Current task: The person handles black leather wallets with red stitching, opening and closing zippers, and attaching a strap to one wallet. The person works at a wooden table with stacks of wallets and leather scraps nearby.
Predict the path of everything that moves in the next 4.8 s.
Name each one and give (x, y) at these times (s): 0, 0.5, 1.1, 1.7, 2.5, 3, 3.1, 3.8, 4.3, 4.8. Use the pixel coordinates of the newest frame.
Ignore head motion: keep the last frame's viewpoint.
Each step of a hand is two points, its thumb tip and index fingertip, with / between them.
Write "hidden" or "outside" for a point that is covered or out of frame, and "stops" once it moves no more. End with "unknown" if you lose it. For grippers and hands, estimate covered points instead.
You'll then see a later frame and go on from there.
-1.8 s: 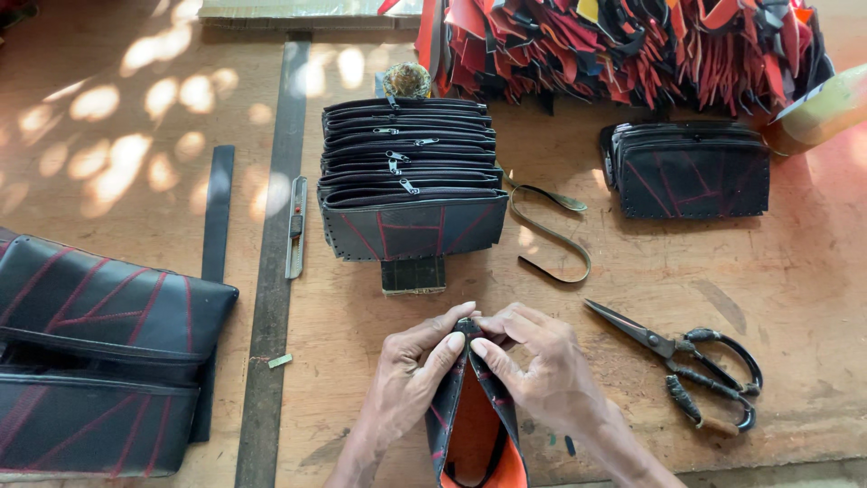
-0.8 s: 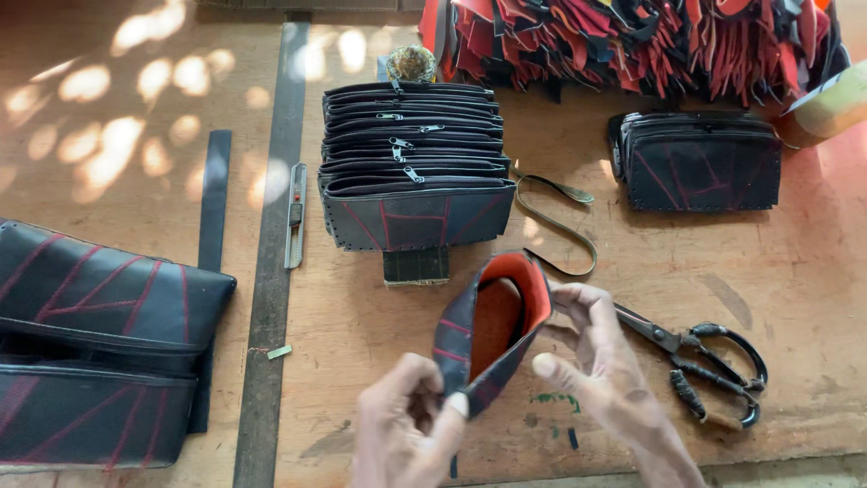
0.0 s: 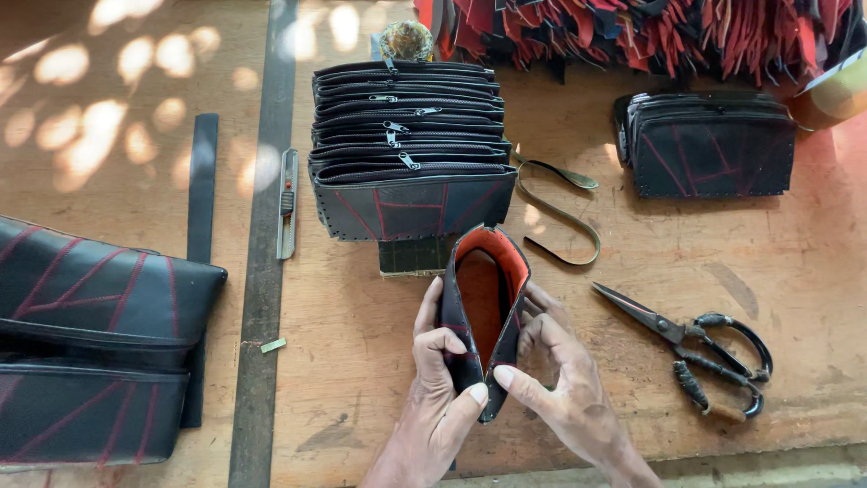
black leather wallet with red stitching and orange lining: (484, 319) (483, 319) (481, 321) (480, 320) (480, 321) (479, 324) (478, 343) (478, 349) stops
left hand: (477, 385)/(458, 341) (480, 387)/(468, 338) (478, 376)/(459, 335) (479, 380)/(460, 331) (476, 365)/(457, 329) (479, 371)/(457, 332) (483, 383)/(458, 344) (478, 371)/(457, 334) (480, 360)/(462, 330) (480, 355)/(459, 308)
right hand: (503, 371)/(521, 357) (499, 375)/(505, 348) (497, 372)/(502, 344) (493, 373)/(495, 335) (495, 357)/(492, 322) (492, 365)/(509, 351) (494, 377)/(507, 358) (494, 359)/(520, 350) (494, 359)/(504, 327) (500, 342)/(523, 341)

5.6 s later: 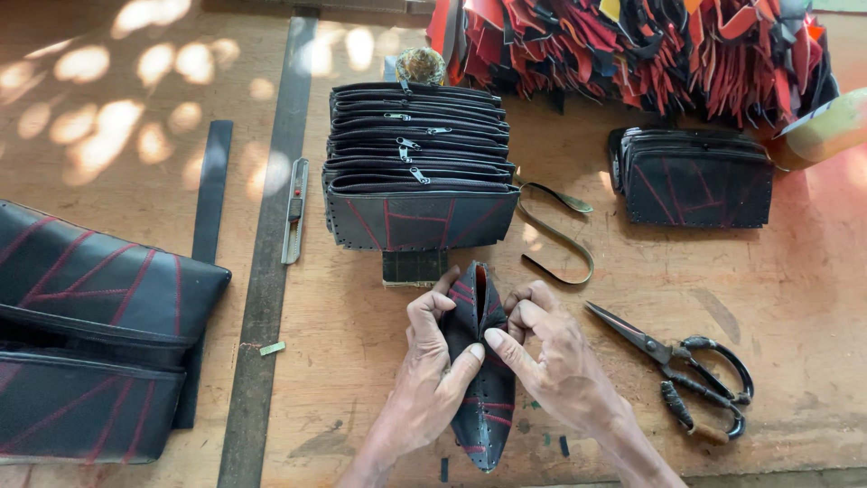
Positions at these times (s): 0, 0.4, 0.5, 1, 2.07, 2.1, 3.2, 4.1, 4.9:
black leather wallet with red stitching and orange lining: (480, 369) (480, 387) (480, 387) (483, 385) (481, 387) (481, 387) (475, 393) (474, 398) (474, 400)
left hand: (475, 349)/(451, 304) (476, 365)/(459, 324) (475, 369)/(457, 322) (474, 358)/(458, 320) (470, 358)/(456, 325) (470, 357)/(455, 325) (466, 337)/(452, 315) (460, 324)/(462, 291) (468, 326)/(467, 288)
right hand: (492, 337)/(516, 339) (488, 355)/(517, 348) (489, 357)/(516, 346) (492, 337)/(513, 343) (483, 342)/(512, 346) (481, 342)/(513, 347) (480, 336)/(503, 334) (481, 331)/(490, 321) (481, 324)/(495, 324)

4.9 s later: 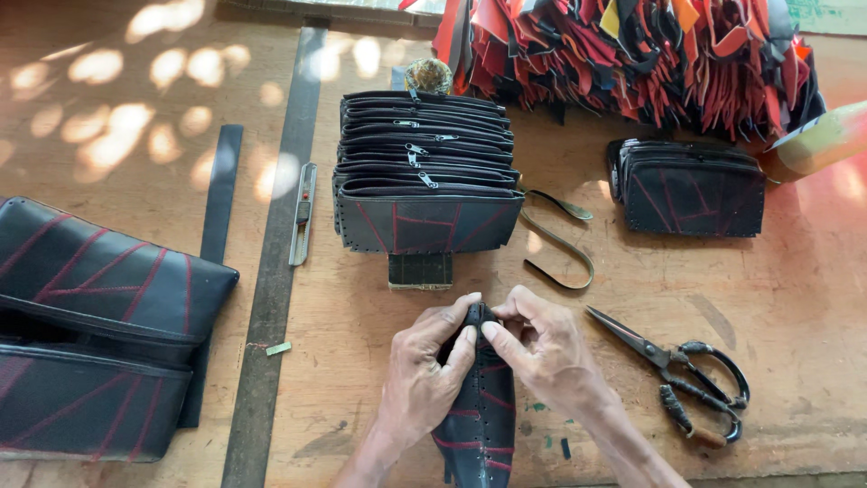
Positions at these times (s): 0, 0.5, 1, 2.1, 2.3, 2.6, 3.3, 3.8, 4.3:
left hand: (474, 330)/(473, 293) (473, 330)/(474, 297) (472, 331)/(476, 300) (473, 332)/(479, 309) (473, 333)/(480, 311) (464, 330)/(471, 312) (467, 371)/(445, 316) (483, 387)/(461, 300) (470, 423)/(436, 327)
right hand: (486, 329)/(499, 329) (485, 325)/(487, 313) (490, 333)/(487, 317) (491, 325)/(493, 329) (486, 329)/(496, 331) (484, 326)/(481, 324) (497, 364)/(518, 362) (488, 352)/(512, 359) (494, 400)/(517, 388)

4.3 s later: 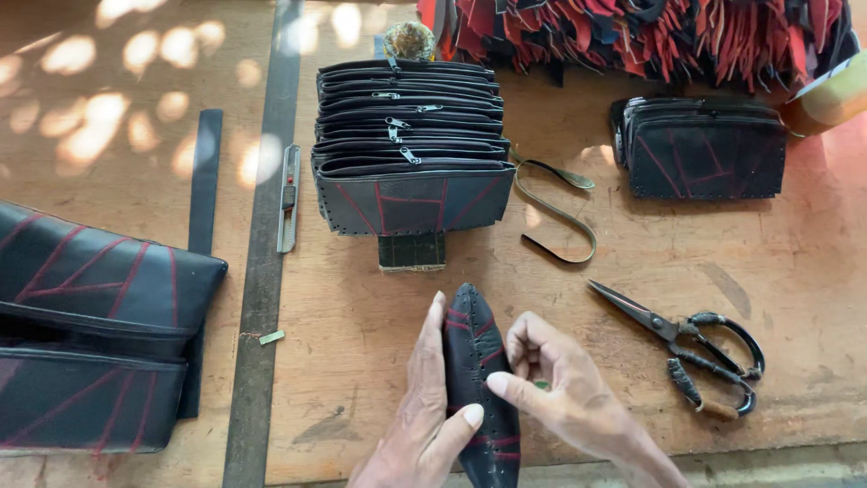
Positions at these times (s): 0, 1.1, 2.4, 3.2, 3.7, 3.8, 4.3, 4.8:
black leather wallet with red stitching and orange lining: (478, 385) (472, 363) (477, 296) (476, 296) (481, 295) (482, 295) (481, 295) (479, 309)
left hand: (472, 403)/(434, 307) (473, 374)/(426, 269) (462, 362)/(446, 299) (473, 365)/(443, 302) (474, 370)/(444, 317) (475, 370)/(445, 319) (469, 365)/(441, 319) (468, 397)/(436, 341)
right hand: (496, 379)/(520, 365) (487, 397)/(503, 367) (490, 376)/(486, 314) (497, 367)/(484, 335) (496, 373)/(488, 350) (497, 373)/(492, 354) (490, 368)/(489, 348) (497, 395)/(493, 368)

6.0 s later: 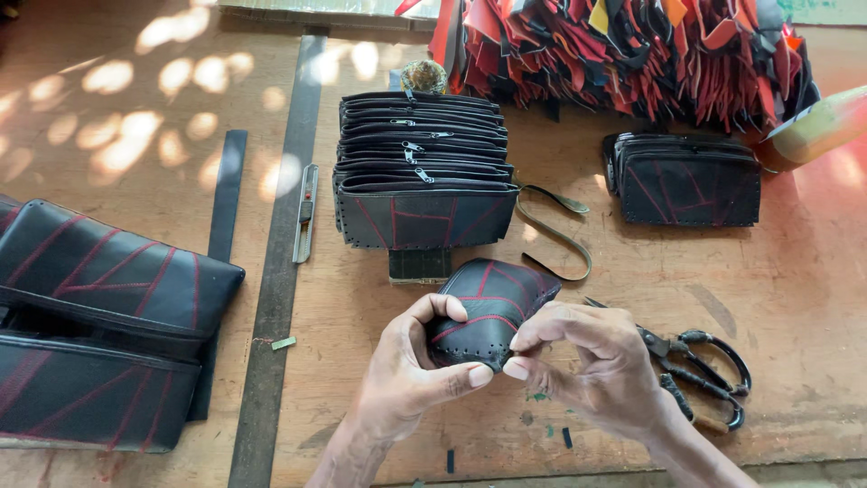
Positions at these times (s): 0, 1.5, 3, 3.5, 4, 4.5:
black leather wallet with red stitching and orange lining: (490, 312) (488, 321) (474, 322) (477, 320) stops
left hand: (487, 375)/(462, 317) (520, 399)/(489, 400) (439, 388)/(421, 331) (453, 401)/(429, 348) (465, 394)/(449, 354) (464, 405)/(450, 366)
right hand: (514, 375)/(516, 347) (577, 364)/(545, 320) (455, 400)/(447, 351) (476, 400)/(462, 364) (488, 384)/(469, 357) (480, 398)/(471, 373)

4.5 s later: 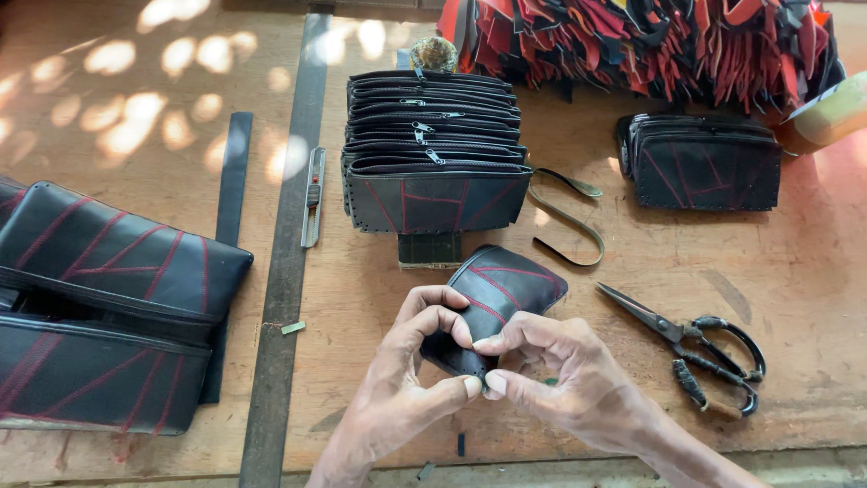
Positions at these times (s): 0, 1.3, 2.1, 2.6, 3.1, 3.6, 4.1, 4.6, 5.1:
black leather wallet with red stitching and orange lining: (496, 304) (488, 304) (486, 303) (490, 366) (528, 373) (562, 373) stops
long thin green and black leather strap: (581, 226) (581, 226) (581, 226) (581, 226) (577, 222) (584, 267) (625, 295) (665, 306) (649, 266)
short thin green leather strip: (569, 182) (569, 182) (569, 182) (569, 182) (569, 182) (569, 182) (520, 236) (624, 249) (624, 249)
left hand: (478, 390)/(464, 351) (475, 368)/(464, 319) (475, 377)/(462, 328) (438, 395)/(448, 327) (438, 349)/(454, 328) (490, 326)/(492, 287) (551, 278)/(559, 261) (615, 263)/(658, 219) (538, 252)/(541, 267)
right hand: (494, 383)/(484, 358) (504, 367)/(493, 335) (498, 367)/(488, 341) (502, 425)/(502, 340) (570, 266)/(575, 247) (588, 275)/(597, 260) (686, 327)/(675, 322) (692, 336)/(682, 320) (711, 331)/(708, 296)

